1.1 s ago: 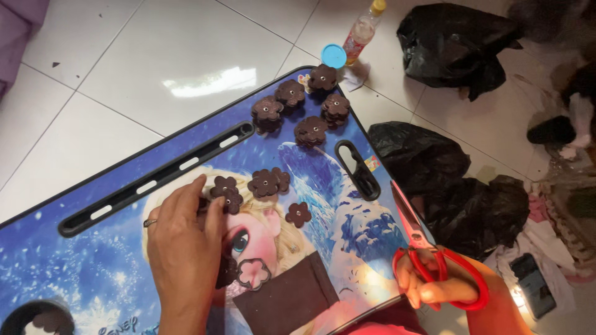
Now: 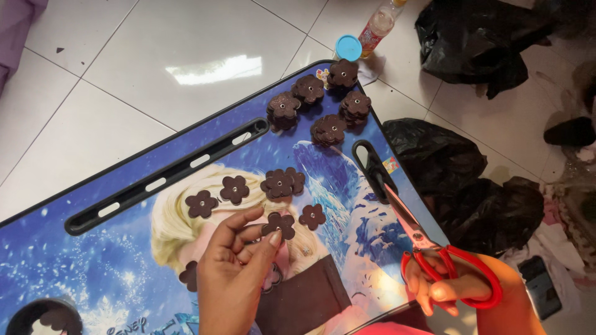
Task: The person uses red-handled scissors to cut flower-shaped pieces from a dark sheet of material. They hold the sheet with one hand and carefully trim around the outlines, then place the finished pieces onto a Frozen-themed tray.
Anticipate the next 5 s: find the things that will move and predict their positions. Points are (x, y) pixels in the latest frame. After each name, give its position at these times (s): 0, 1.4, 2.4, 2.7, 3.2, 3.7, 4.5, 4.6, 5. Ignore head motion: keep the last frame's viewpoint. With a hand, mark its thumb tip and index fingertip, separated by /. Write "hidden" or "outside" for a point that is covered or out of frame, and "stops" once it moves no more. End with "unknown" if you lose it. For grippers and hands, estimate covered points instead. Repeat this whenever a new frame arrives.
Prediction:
red-handled scissors: (428, 248) outside outside outside outside outside outside outside outside
dark brown flower cutout: (278, 226) (395, 305) (395, 306) (390, 307) (383, 312) (382, 308) (390, 315) stops
left hand: (274, 237)/(262, 211) (394, 307)/(389, 294) (395, 311)/(390, 294) (390, 314)/(386, 296) (382, 318)/(382, 302) (381, 314)/(381, 301) (391, 318)/(387, 307) stops
right hand: (438, 287)/(434, 306) outside outside outside outside outside outside outside outside

